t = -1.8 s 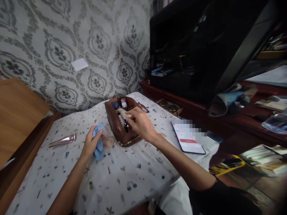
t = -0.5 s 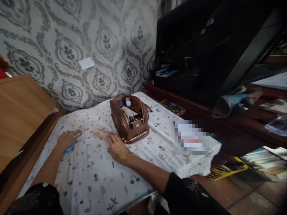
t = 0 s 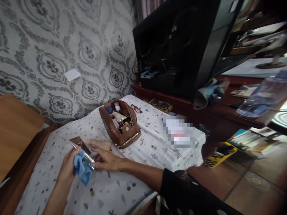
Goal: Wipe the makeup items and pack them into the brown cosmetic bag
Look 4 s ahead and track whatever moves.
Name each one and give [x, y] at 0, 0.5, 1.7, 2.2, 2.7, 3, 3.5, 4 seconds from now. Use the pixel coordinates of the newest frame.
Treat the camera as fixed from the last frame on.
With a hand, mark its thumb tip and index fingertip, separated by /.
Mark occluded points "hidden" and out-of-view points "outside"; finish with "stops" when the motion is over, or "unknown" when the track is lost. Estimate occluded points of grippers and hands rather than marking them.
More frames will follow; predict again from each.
blue cleaning cloth: [83, 168] [89, 172] [89, 159] [81, 161] [78, 162] [91, 163] [81, 165] [86, 165]
shiny rose-gold tube: [83, 150] [96, 154] [99, 156] [96, 159] [95, 158] [100, 160] [94, 161] [97, 161]
left hand: [82, 147]/[81, 150] [92, 171]/[87, 162] [90, 161]/[90, 150] [83, 157]/[84, 153] [82, 158]/[81, 156] [92, 160]/[92, 157] [83, 159]/[84, 161] [94, 165]/[90, 156]
right hand: [91, 167]/[90, 152] [98, 162]/[97, 148] [94, 162]/[96, 155] [96, 164]/[91, 158] [95, 158]/[95, 152] [96, 165]/[93, 160] [96, 164]/[95, 156] [94, 163]/[97, 157]

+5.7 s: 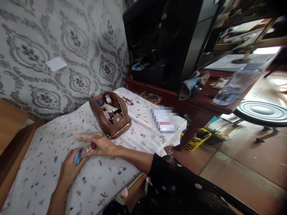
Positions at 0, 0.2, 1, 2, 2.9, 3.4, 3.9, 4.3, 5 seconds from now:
blue cleaning cloth: [78, 157] [77, 157] [77, 158] [78, 158] [79, 159] [79, 158] [76, 159] [81, 158] [72, 155]
left hand: [86, 156]/[82, 150] [86, 155]/[82, 150] [86, 156]/[83, 151] [86, 157]/[83, 151] [87, 157]/[84, 151] [86, 156]/[84, 152] [85, 155]/[82, 151] [83, 151]/[83, 151] [72, 142]/[74, 143]
right hand: [86, 155]/[83, 142] [88, 151]/[85, 142] [87, 152]/[85, 144] [86, 153]/[85, 144] [86, 151]/[89, 148] [88, 153]/[87, 147] [87, 143]/[87, 146] [83, 159]/[87, 154] [84, 168]/[83, 151]

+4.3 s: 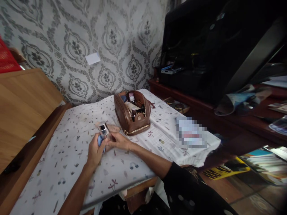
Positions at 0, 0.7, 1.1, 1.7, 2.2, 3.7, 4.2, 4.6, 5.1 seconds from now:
blue cleaning cloth: [101, 143] [95, 137] [94, 138] [94, 139] [100, 131] [120, 118] [119, 120] stops
shiny rose-gold tube: [106, 134] [105, 138] [104, 136] [102, 135] [109, 137] [137, 108] [138, 92] [135, 90] [123, 98]
left hand: [104, 137]/[102, 137] [97, 127]/[97, 128] [96, 125]/[98, 128] [94, 123]/[97, 126] [103, 115]/[104, 120] [126, 110]/[126, 111] [122, 110]/[124, 110] stops
right hand: [103, 144]/[105, 141] [103, 152]/[102, 138] [105, 147]/[105, 134] unknown

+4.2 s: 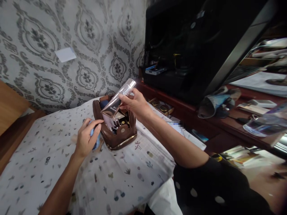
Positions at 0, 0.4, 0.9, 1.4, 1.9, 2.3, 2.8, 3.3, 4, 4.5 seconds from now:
blue cleaning cloth: [96, 137] [94, 137] [94, 137] [95, 138] [95, 134] [95, 135] [94, 135] [94, 136] [68, 145] [75, 147]
shiny rose-gold tube: [117, 100] [115, 96] [103, 105] [104, 109] [107, 111] [106, 111] [106, 111] [107, 114] stops
left hand: [99, 124]/[103, 122] [99, 124]/[103, 122] [98, 125]/[103, 122] [99, 125]/[103, 120] [97, 123]/[98, 117] [97, 123]/[98, 117] [97, 123]/[98, 117] [96, 123]/[98, 117] [69, 136]/[72, 132] [73, 142]/[70, 135]
right hand: [117, 93]/[125, 93] [111, 94]/[117, 86] [100, 109]/[104, 103] [102, 111]/[105, 109] [108, 110]/[110, 112] [107, 114]/[105, 112] [109, 114]/[106, 111] [111, 110]/[107, 110] [89, 147]/[90, 149] [90, 148]/[88, 142]

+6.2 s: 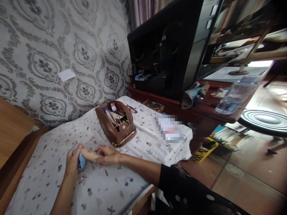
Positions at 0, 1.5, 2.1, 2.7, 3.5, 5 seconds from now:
blue cleaning cloth: [81, 160] [88, 161] [84, 159] [90, 164] [86, 169] [84, 169]
peach-beige cosmetic tube: [90, 155] [92, 151] [92, 145] [97, 150] [94, 156] [93, 154]
left hand: [82, 145]/[82, 148] [86, 145]/[92, 141] [92, 152]/[90, 148] [96, 151]/[97, 153] [93, 148]/[89, 159] [88, 150]/[85, 159]
right hand: [92, 164]/[93, 154] [92, 157]/[92, 156] [93, 147]/[94, 141] [94, 152]/[98, 147] [94, 156]/[95, 150] [95, 157]/[96, 146]

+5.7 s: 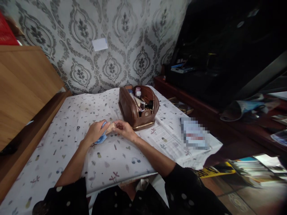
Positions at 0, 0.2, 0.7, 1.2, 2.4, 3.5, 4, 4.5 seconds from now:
blue cleaning cloth: [102, 136] [106, 135] [99, 138] [102, 135] [104, 131] [97, 134] [100, 130] [106, 137]
peach-beige cosmetic tube: [110, 128] [112, 127] [110, 129] [111, 129] [111, 128] [108, 126] [109, 126] [101, 129]
left hand: [109, 123]/[105, 129] [111, 124]/[110, 127] [110, 135]/[108, 130] [109, 134]/[107, 129] [111, 132]/[110, 128] [105, 131]/[101, 126] [103, 117]/[104, 115] [110, 122]/[108, 127]
right hand: [111, 130]/[112, 125] [111, 130]/[113, 125] [113, 123]/[115, 128] [112, 125]/[117, 130] [112, 126]/[117, 129] [112, 126]/[115, 123] [112, 127]/[114, 123] [110, 132]/[112, 126]

